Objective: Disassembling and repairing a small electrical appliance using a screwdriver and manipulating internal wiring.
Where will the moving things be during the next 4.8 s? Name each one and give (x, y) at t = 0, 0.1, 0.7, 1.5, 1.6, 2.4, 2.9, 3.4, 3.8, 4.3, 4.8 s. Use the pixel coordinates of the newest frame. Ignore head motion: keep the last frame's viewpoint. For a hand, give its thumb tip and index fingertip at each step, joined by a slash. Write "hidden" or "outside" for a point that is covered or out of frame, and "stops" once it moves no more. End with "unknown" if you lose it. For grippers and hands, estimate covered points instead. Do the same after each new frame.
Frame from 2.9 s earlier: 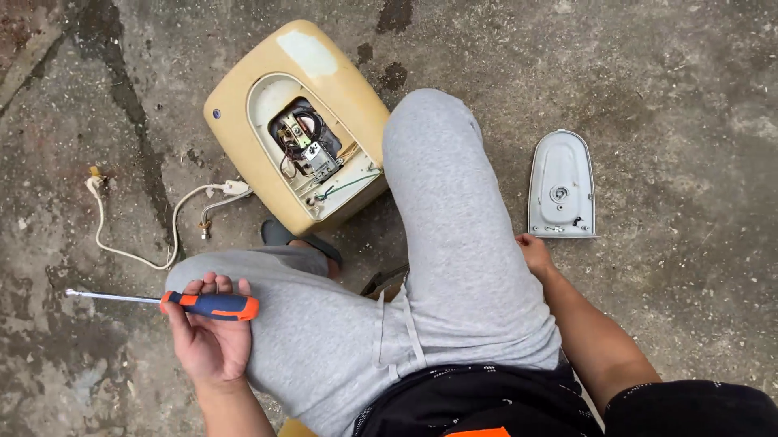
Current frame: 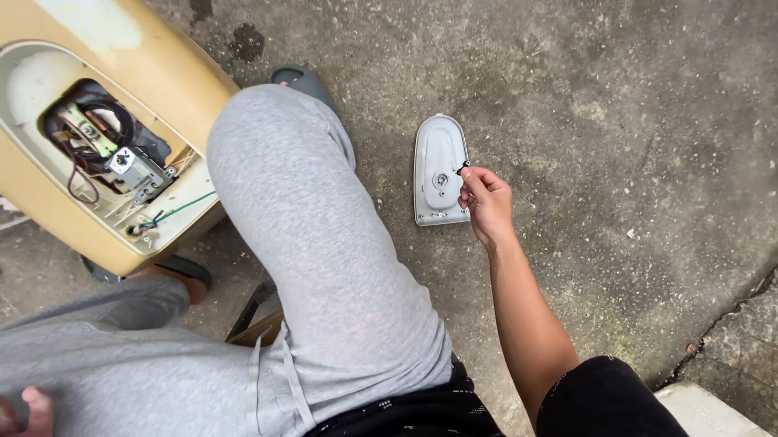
small black clamp with screws: (463, 168) (482, 195) hidden hidden hidden hidden hidden hidden hidden hidden hidden
right hand: (467, 173)/(462, 173) (482, 189)/(478, 186) outside outside outside outside outside outside outside outside outside

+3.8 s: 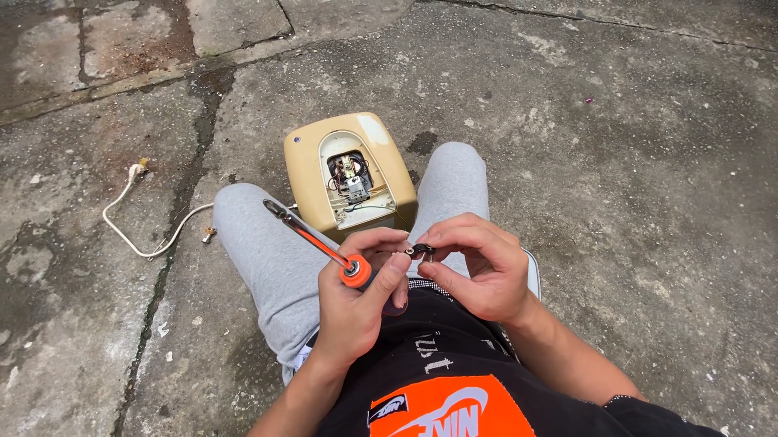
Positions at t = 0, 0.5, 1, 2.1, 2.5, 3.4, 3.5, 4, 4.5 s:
orange and blue screwdriver: (345, 263) (338, 277) (346, 280) (339, 267) (333, 257) (440, 246) (445, 244) (486, 224) (485, 216)
small black clamp with screws: (419, 250) (416, 257) (422, 265) (408, 243) (397, 225) (303, 213) (303, 214) (310, 218) (322, 221)
left hand: (401, 259)/(402, 238) (400, 272)/(399, 256) (405, 279)/(404, 269) (390, 259)/(392, 247) (383, 240)/(379, 231) (316, 240)/(295, 206) (315, 239)/(294, 206) (325, 240)/(302, 202) (330, 247)/(314, 210)
right hand: (419, 264)/(429, 241) (430, 284)/(428, 252) (437, 270)/(436, 263) (416, 252)/(403, 230) (381, 294)/(374, 266) (488, 271)/(477, 240) (503, 260)/(495, 227) (564, 250)/(572, 205) (569, 242)/(575, 198)

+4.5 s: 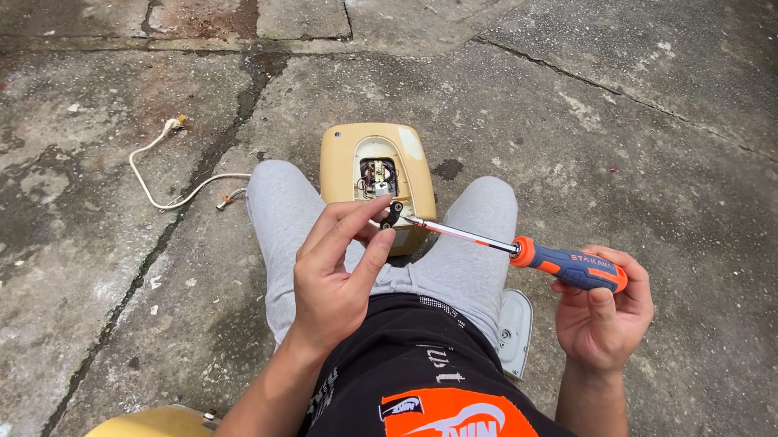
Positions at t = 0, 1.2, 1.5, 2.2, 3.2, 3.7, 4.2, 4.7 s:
small black clamp with screws: (391, 215) (398, 233) stops
left hand: (391, 240)/(389, 202) (388, 248)/(399, 224) (389, 247)/(402, 227) stops
right hand: (600, 293)/(609, 254) (615, 294)/(623, 256) stops

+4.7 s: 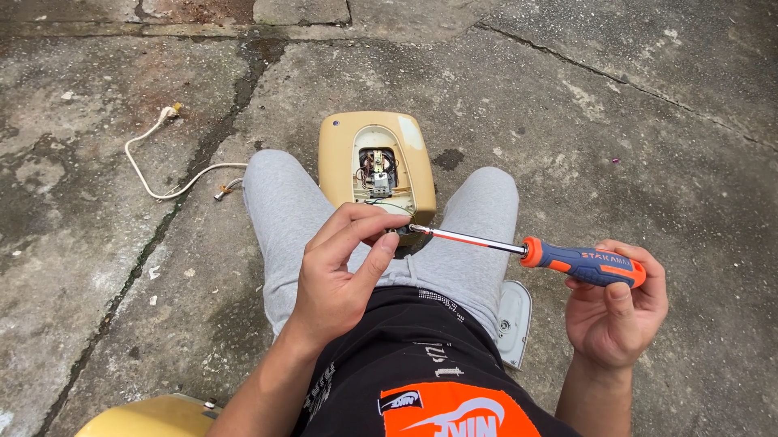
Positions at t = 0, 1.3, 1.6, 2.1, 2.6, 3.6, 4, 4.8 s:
orange and blue screwdriver: (530, 251) (530, 251) (533, 251) (526, 251) (517, 253) (522, 282) (523, 289) (525, 263)
small black clamp with screws: (402, 229) (405, 230) (403, 229) (399, 228) (394, 233) hidden hidden (376, 259)
left hand: (394, 244)/(406, 224) (395, 243)/(409, 226) (393, 243)/(405, 224) (390, 240)/(401, 222) (392, 242)/(402, 223) (429, 253)/(435, 244) (428, 272)/(434, 263) (370, 263)/(377, 248)
right hand: (619, 286)/(628, 250) (616, 286)/(626, 250) (620, 286)/(627, 250) (612, 286)/(623, 250) (603, 288)/(616, 251) unknown

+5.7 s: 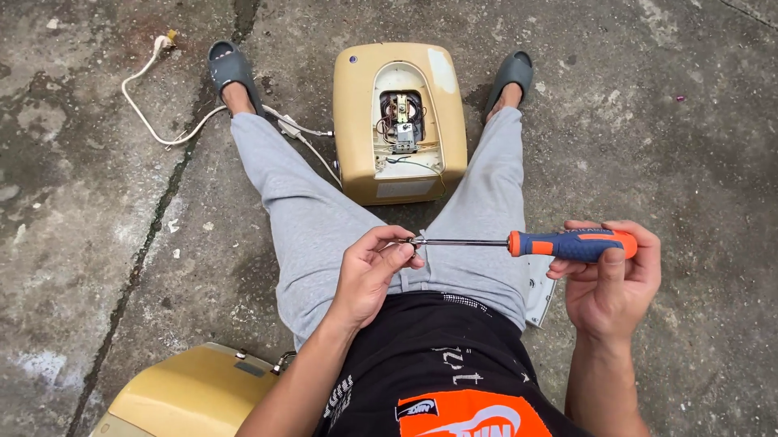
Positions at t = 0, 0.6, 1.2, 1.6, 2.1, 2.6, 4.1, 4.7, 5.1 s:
orange and blue screwdriver: (525, 244) (519, 243) (437, 153) (436, 101) (450, 155) (449, 163) (447, 155) (449, 144) (447, 157)
small black clamp with screws: (407, 243) (421, 236) (381, 188) (351, 185) (351, 189) (358, 194) hidden hidden hidden
green ground wire: (417, 164) (417, 164) (417, 164) (417, 164) hidden hidden (441, 201) stops
left hand: (405, 253)/(409, 236) (422, 239)/(422, 229) (376, 185)/(377, 181) (344, 181)/(347, 176) (344, 184)/(348, 179) (352, 187)/(355, 184) (365, 213)/(370, 208) (376, 220)/(380, 192) (359, 210)/(358, 173)
right hand: (617, 248)/(617, 225) (580, 245)/(575, 227) (460, 144)/(463, 131) (427, 111)/(429, 105) (398, 169)/(413, 163) (409, 168)/(413, 170) (410, 177)/(411, 170) (422, 174)/(416, 169) (414, 175)/(409, 173)

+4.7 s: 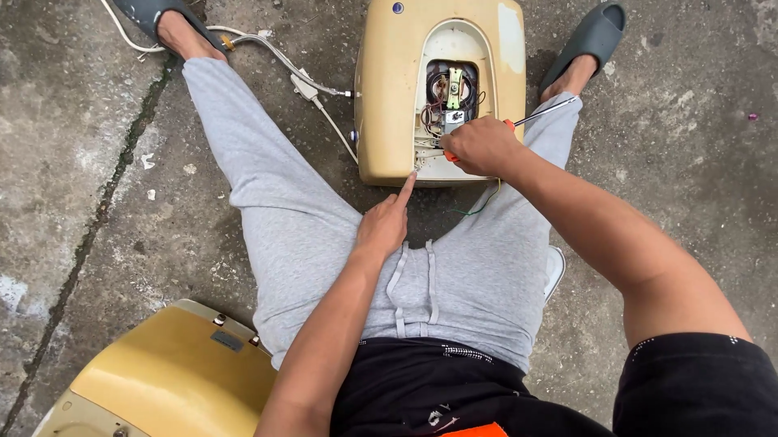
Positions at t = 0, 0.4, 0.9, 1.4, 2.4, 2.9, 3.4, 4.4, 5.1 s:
orange and blue screwdriver: (511, 125) (503, 140) (493, 167) (443, 148) (478, 155) (474, 155) (481, 159) (481, 180) (492, 219)
green ground wire: (490, 198) (483, 193) (475, 188) (467, 183) hidden hidden hidden hidden (475, 198)
left hand: (399, 211)/(410, 175) (380, 187)/(387, 142) (395, 190)/(403, 151) (389, 203)/(416, 169) (393, 201)/(411, 163) (393, 198)/(407, 160) (390, 201)/(409, 161) (392, 191)/(405, 161) (378, 175)/(392, 158)
right hand: (466, 157)/(459, 148) (455, 154)/(449, 150) (441, 165)/(442, 157) (428, 163)/(430, 157) (432, 158)/(434, 154) (426, 161)/(426, 159) (435, 165)/(438, 163) (433, 174)/(431, 163) (543, 172)/(512, 185)

